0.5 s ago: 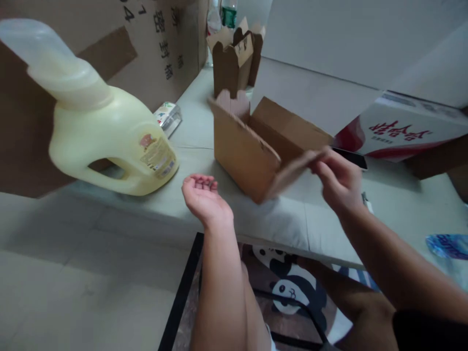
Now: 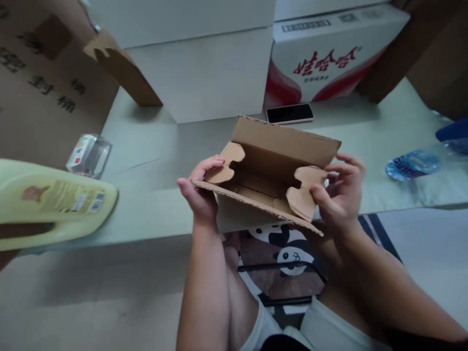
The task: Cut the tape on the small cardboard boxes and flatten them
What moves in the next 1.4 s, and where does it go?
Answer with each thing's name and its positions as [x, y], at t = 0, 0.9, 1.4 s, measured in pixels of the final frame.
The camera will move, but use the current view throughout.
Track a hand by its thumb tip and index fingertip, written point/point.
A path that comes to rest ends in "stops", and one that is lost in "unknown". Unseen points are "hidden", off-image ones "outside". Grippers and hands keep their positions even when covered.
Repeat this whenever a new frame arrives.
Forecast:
small cardboard box with notched flaps: [267, 177] [341, 173] [336, 177]
left hand: [161, 180]/[223, 170] [239, 159]/[238, 168] [242, 162]/[248, 157]
right hand: [308, 184]/[322, 171] [349, 193]/[334, 180] [342, 192]/[335, 182]

